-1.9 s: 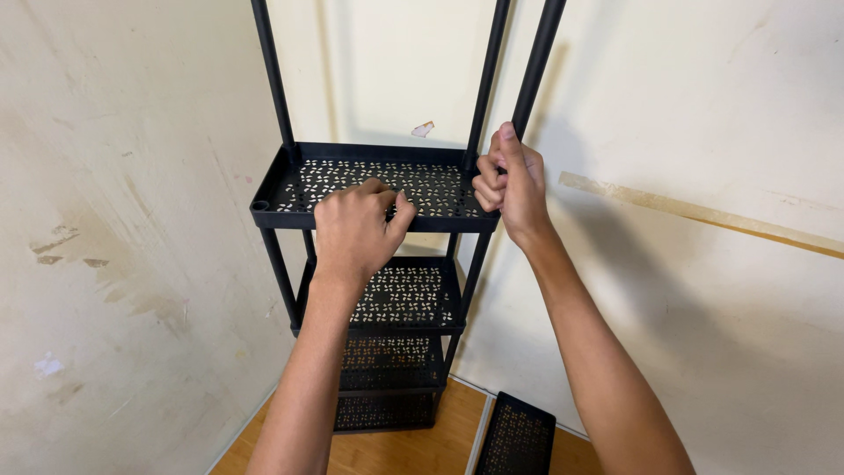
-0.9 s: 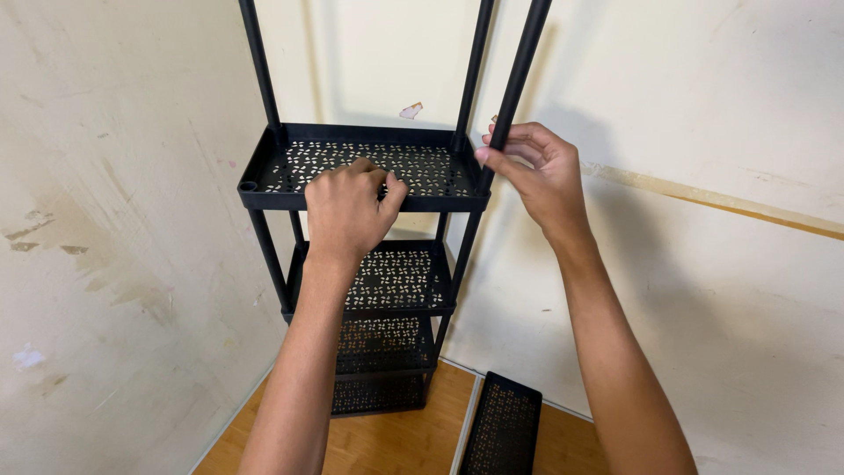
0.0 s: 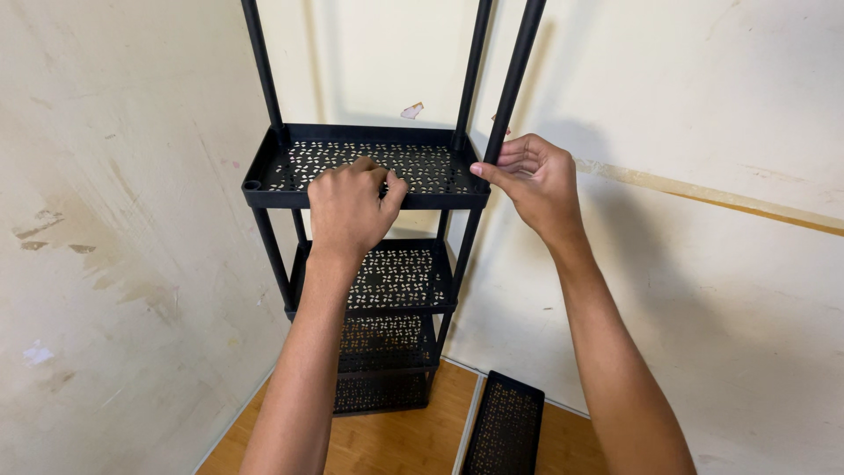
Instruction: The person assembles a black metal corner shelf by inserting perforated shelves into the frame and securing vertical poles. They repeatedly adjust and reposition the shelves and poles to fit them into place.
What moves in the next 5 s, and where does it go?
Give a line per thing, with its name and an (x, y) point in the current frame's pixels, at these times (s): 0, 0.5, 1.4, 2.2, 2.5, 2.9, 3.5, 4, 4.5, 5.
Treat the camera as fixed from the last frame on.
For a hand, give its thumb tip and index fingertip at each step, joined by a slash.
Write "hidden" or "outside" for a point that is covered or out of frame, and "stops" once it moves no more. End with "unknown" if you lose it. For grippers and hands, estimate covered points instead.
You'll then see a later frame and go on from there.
left hand: (389, 173)/(375, 192) (390, 172)/(376, 191) (389, 176)/(377, 190) (392, 173)/(381, 194) (389, 170)/(377, 197) (407, 188)/(382, 188) (382, 174)/(367, 194) stops

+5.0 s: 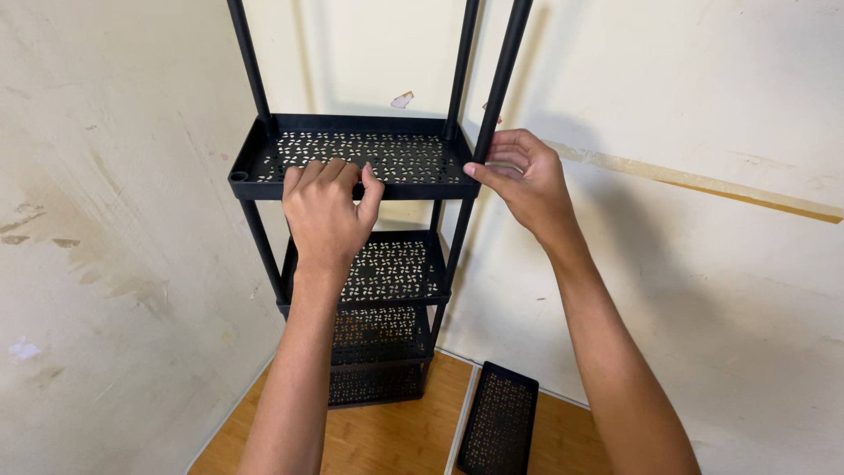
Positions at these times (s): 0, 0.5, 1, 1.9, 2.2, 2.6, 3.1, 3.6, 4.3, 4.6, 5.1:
left hand: (367, 166)/(356, 184) (366, 169)/(355, 190) (363, 169)/(353, 190) (363, 170)/(354, 187) (363, 169)/(354, 189) (366, 169)/(357, 187) (373, 157)/(360, 168) (371, 156)/(359, 180) (371, 156)/(354, 182) stops

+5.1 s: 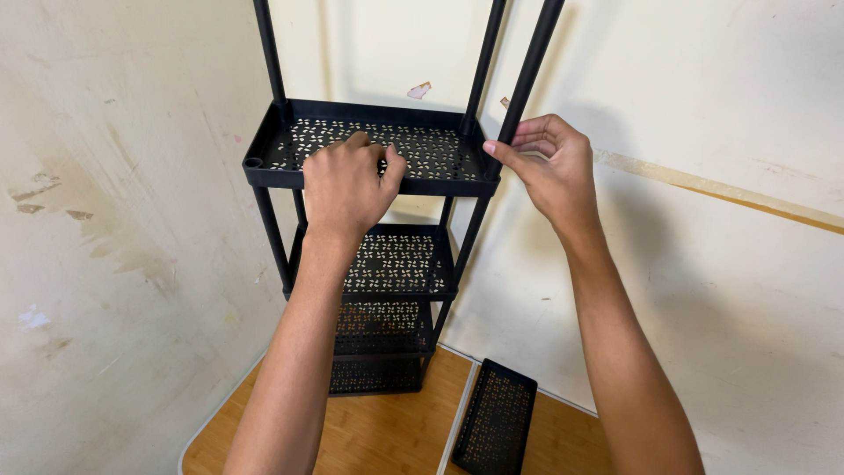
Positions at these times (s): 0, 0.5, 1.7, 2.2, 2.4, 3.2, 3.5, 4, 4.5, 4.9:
right hand: (489, 147)/(507, 136) (491, 147)/(505, 134) (488, 153)/(505, 141) (485, 158)/(500, 141) (487, 156)/(498, 140) (482, 155)/(501, 133) (486, 147)/(507, 143) (483, 151)/(510, 142) (483, 161)/(505, 152) (487, 165)/(500, 153)

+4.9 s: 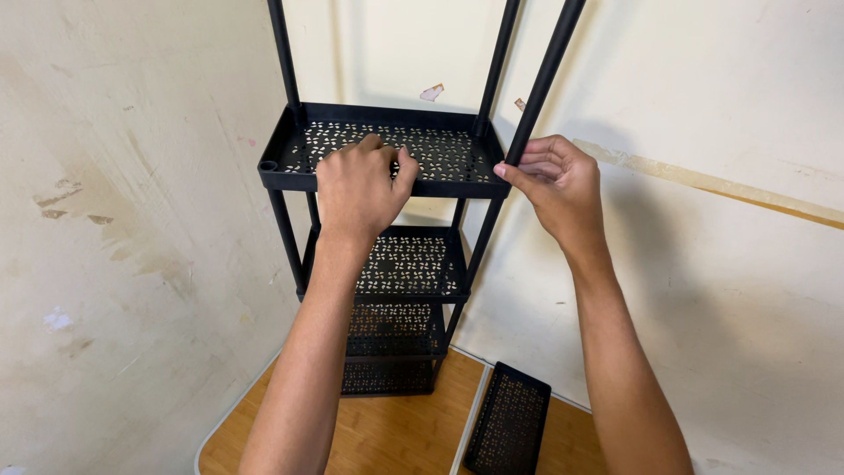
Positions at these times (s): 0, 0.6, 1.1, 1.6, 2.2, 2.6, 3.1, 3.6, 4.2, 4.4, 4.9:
left hand: (401, 148)/(383, 173) (402, 150)/(383, 173) (401, 152)/(383, 175) (401, 150)/(388, 168) (402, 151)/(384, 174) (401, 150)/(381, 177) (367, 176)/(362, 166) (326, 169)/(322, 169) (325, 168)/(320, 168) (326, 169)/(323, 170) (382, 181)/(374, 163)

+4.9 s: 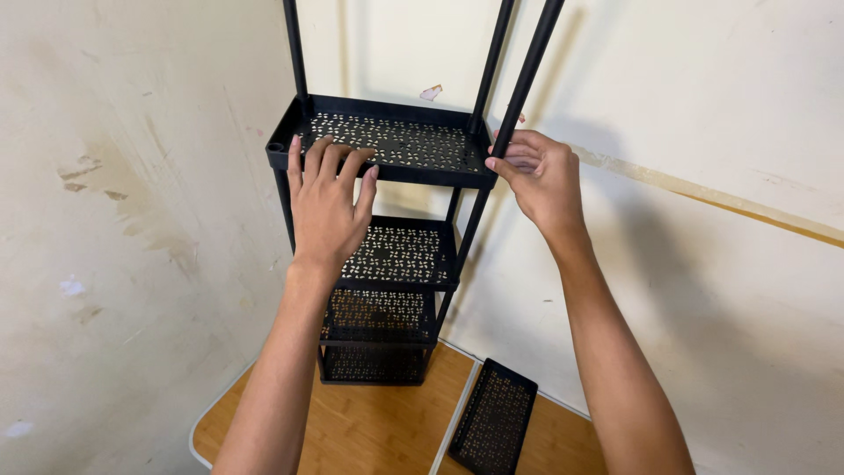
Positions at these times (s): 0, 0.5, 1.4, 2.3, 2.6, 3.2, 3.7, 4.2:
black shelf pole: (539, 40) (523, 50) (541, 44) (537, 273) (547, 311) (503, 386) (498, 389) (496, 395)
left hand: (374, 170)/(367, 152) (371, 174)/(369, 139) (374, 185)/(368, 146) (520, 342)/(511, 315) (530, 367)/(526, 354) (493, 420)/(486, 414) (489, 425)/(482, 415) (485, 416)/(487, 404)
right hand: (489, 161)/(494, 142) (489, 156)/(497, 138) (498, 155)/(521, 107) (516, 314)/(542, 268) (532, 349)/(550, 310) (524, 413)/(525, 395) (496, 421)/(497, 403) (503, 418)/(503, 397)

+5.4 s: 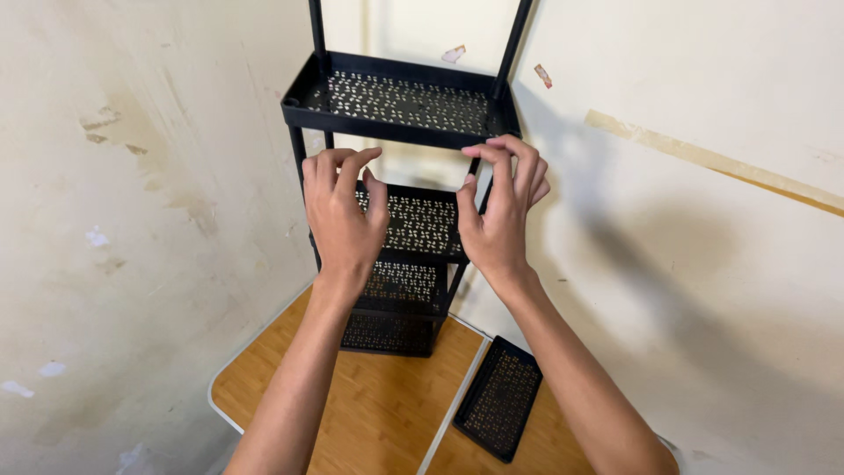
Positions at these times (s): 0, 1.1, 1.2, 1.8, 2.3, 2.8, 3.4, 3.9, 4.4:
left hand: (367, 174)/(376, 151) (310, 43)/(310, 33) (304, 38)/(313, 34) (298, 33)/(295, 6) (292, 35)/(291, 13) (298, 33)/(301, 6) (297, 32)/(305, 7) (295, 28)/(301, 17) (298, 28)/(299, 13)
right hand: (469, 181)/(469, 155) (363, 115)/(396, 69) (360, 117)/(391, 67) (355, 116)/(383, 63) (361, 128)/(389, 61) (364, 128)/(386, 67) (519, 20)/(513, 15) (515, 4)/(510, 45) (478, 38)/(522, 11)

